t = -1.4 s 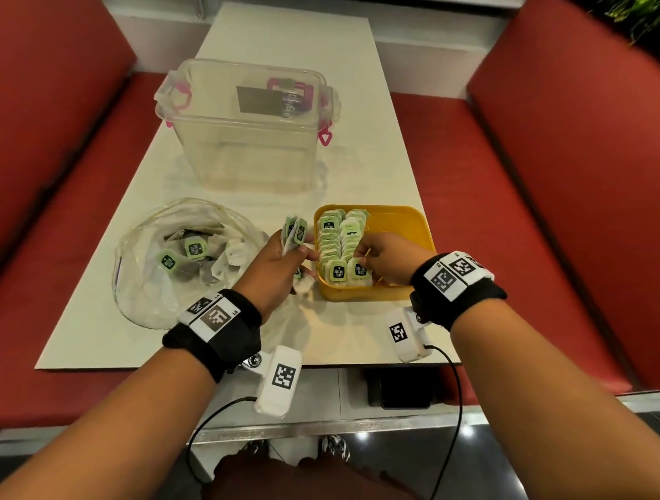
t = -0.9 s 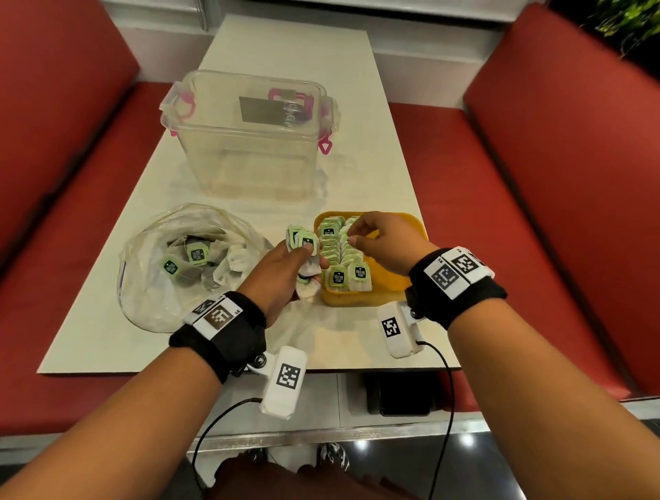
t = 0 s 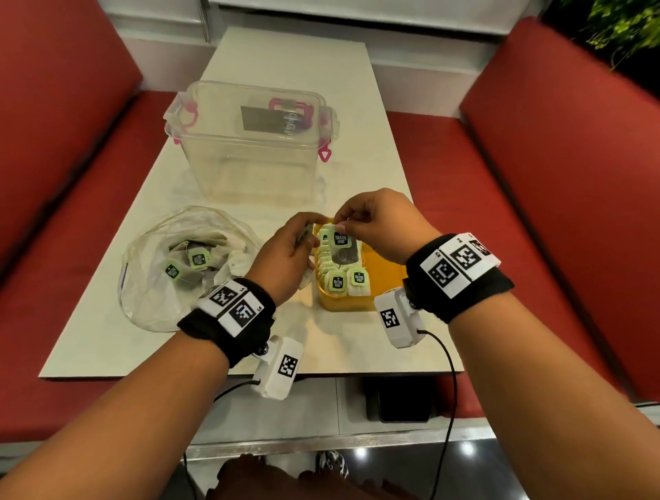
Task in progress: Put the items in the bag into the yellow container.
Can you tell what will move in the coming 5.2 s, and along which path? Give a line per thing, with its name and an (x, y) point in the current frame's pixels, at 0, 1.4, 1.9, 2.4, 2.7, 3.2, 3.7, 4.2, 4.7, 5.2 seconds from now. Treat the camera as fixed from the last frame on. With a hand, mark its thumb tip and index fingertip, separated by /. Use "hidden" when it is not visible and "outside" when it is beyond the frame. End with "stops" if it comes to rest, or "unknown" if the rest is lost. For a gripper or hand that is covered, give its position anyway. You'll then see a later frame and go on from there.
small stack of green-tagged tea bags: (304, 237) (300, 256) (293, 244) (306, 233) (293, 241) (302, 235) (310, 246) (313, 247) (310, 236) (317, 238)
green-tagged tea bag: (343, 245) (372, 241) (372, 237) (374, 244) stops
green-tagged tea bag: hidden hidden hidden (317, 230) (330, 233) (340, 241) (339, 235) (342, 234) (349, 234) (341, 227)
left hand: (310, 232)/(327, 214) (318, 256)/(311, 255) (309, 240)/(303, 235) (324, 227)/(318, 215) (319, 230)/(316, 233) (328, 225)/(326, 230) (339, 244)/(335, 239) (340, 244)/(339, 240) (342, 224)/(337, 227) (354, 237)/(348, 226)
right hand: (338, 224)/(336, 225) (378, 225)/(376, 226) (373, 220)/(377, 217) (313, 218)/(317, 222) (328, 210)/(325, 214) (330, 215)/(348, 222) (344, 217)/(346, 218) (350, 219)/(348, 217) (344, 214)/(347, 217) (342, 210)/(341, 210)

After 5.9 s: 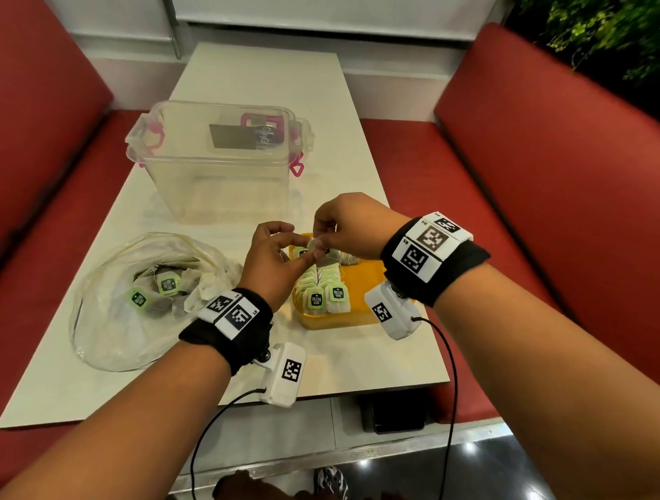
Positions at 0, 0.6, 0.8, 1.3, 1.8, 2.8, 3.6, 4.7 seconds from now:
small stack of green-tagged tea bags: (287, 255) (282, 260) (282, 269) (276, 275) (274, 270) (264, 264) hidden hidden
green-tagged tea bag: (317, 246) (353, 249) (354, 251) (350, 256) (348, 261) hidden hidden hidden
green-tagged tea bag: hidden hidden hidden hidden hidden (296, 275) (315, 259) (350, 261)
left hand: (323, 250)/(314, 243) (313, 258)/(306, 246) (311, 267)/(304, 254) (304, 270)/(298, 257) (298, 271)/(292, 250) (295, 261)/(293, 256) (325, 270)/(318, 269) (306, 270)/(303, 281)
right hand: (317, 238)/(319, 239) (357, 231)/(357, 233) (360, 240)/(360, 241) (349, 238)/(358, 237) (323, 236)/(330, 241) (301, 275)/(307, 270) (321, 248)/(318, 246) (358, 249)/(355, 251)

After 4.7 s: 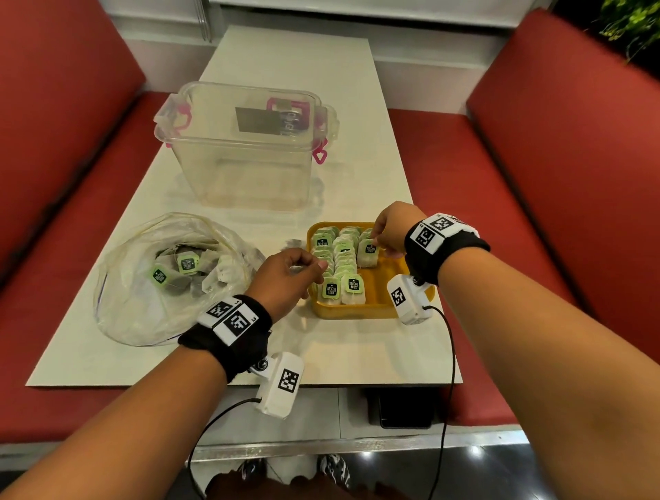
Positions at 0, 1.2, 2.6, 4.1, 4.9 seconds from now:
green-tagged tea bag: hidden (315, 253) (332, 249) (355, 239) (367, 257)
left hand: (323, 259)/(319, 269) (303, 250)/(304, 247) (324, 242)/(322, 243) (325, 247)/(321, 236) (312, 268)/(306, 248)
right hand: (377, 241)/(374, 243) (331, 241)/(321, 233) (330, 230)/(334, 233) (358, 230)/(357, 230) (374, 247)/(371, 240)

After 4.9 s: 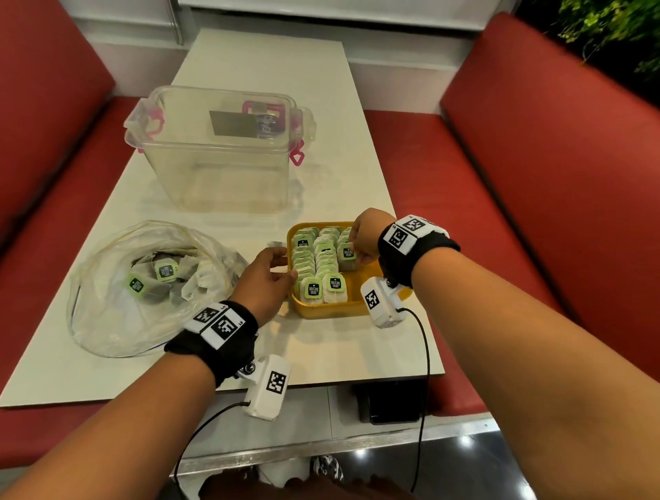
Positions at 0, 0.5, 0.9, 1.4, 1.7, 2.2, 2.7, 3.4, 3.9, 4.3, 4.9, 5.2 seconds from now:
green-tagged tea bag: hidden hidden hidden hidden hidden hidden hidden (181, 209) (265, 240) (289, 235) (289, 242) (296, 250)
green-tagged tea bag: hidden hidden hidden hidden hidden hidden hidden hidden hidden (268, 230) (247, 217) (269, 224)
left hand: (294, 269)/(286, 249) (300, 259)/(285, 245) (236, 214)/(240, 203) (132, 296)/(124, 270) (121, 276)/(120, 233) (130, 273)/(146, 229) (125, 276)/(135, 221) (163, 209)/(166, 198) (268, 242)/(263, 239) (287, 252)/(266, 219) (259, 241)/(275, 231) (289, 242)/(285, 245)
right hand: (354, 245)/(351, 239) (350, 240)/(358, 238) (259, 231)/(265, 223) (151, 295)/(147, 297) (178, 275)/(174, 266) (175, 260)/(178, 255) (172, 254)/(178, 263) (200, 219)/(198, 226) (273, 227)/(276, 219) (307, 225)/(303, 229) (307, 227)/(303, 232) (308, 229)/(306, 235)

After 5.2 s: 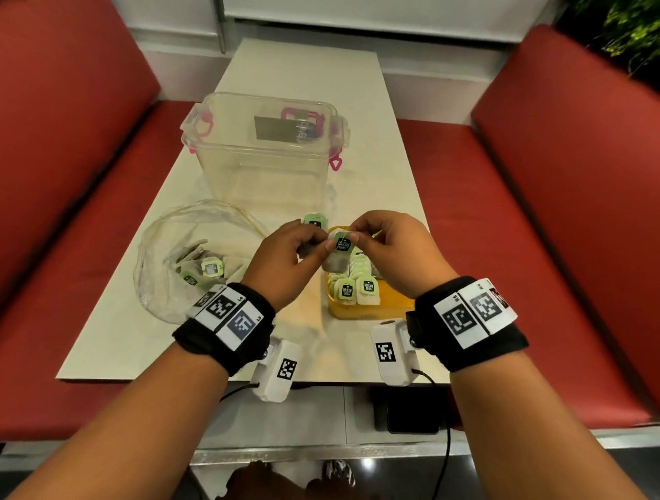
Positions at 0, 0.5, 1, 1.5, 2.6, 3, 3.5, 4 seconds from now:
green-tagged tea bag: (339, 250) (350, 239) (388, 267) (382, 267) (384, 267) (384, 267) (384, 267) hidden
green-tagged tea bag: (315, 225) (316, 219) (325, 252) (328, 260) (334, 227) (336, 237) (369, 247) (385, 273)
left hand: (333, 243)/(329, 245) (323, 236)/(337, 233) (322, 259)/(309, 211) (333, 272)/(318, 228) (319, 222)/(322, 223) (333, 246)/(334, 241) (340, 257)/(330, 237) (332, 274)/(327, 256)
right hand: (351, 231)/(349, 237) (358, 227)/(360, 230) (393, 259)/(390, 262) (390, 256)/(387, 252) (351, 214)/(344, 213) (349, 216)/(346, 218) (375, 228)/(373, 228) (392, 261)/(391, 259)

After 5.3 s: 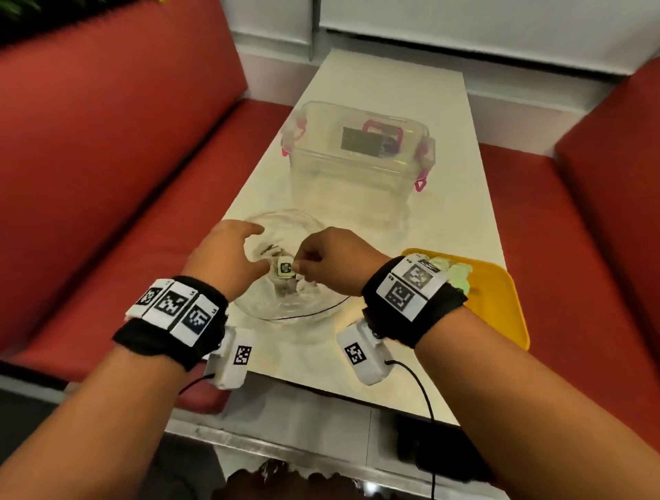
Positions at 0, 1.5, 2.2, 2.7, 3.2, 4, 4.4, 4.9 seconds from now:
bunch of green-tagged tea bags: (286, 271) (354, 206) (395, 268) (396, 271) (382, 269) (382, 275) (373, 272) (374, 271)
green-tagged tea bag: hidden hidden hidden hidden (414, 263) (405, 274) (404, 253) (408, 258)
left hand: (269, 261)/(264, 233) (319, 190)/(333, 231) (396, 258)/(393, 243) (397, 263)/(403, 240) (407, 265)/(406, 238) (408, 269)/(397, 287) (409, 265)/(402, 272) (417, 269)/(402, 271)
right hand: (296, 263)/(300, 270) (352, 208)/(356, 201) (430, 255)/(410, 244) (423, 245)/(420, 244) (433, 251)/(422, 245) (410, 247)/(402, 243) (415, 252)/(414, 259) (416, 256)/(416, 259)

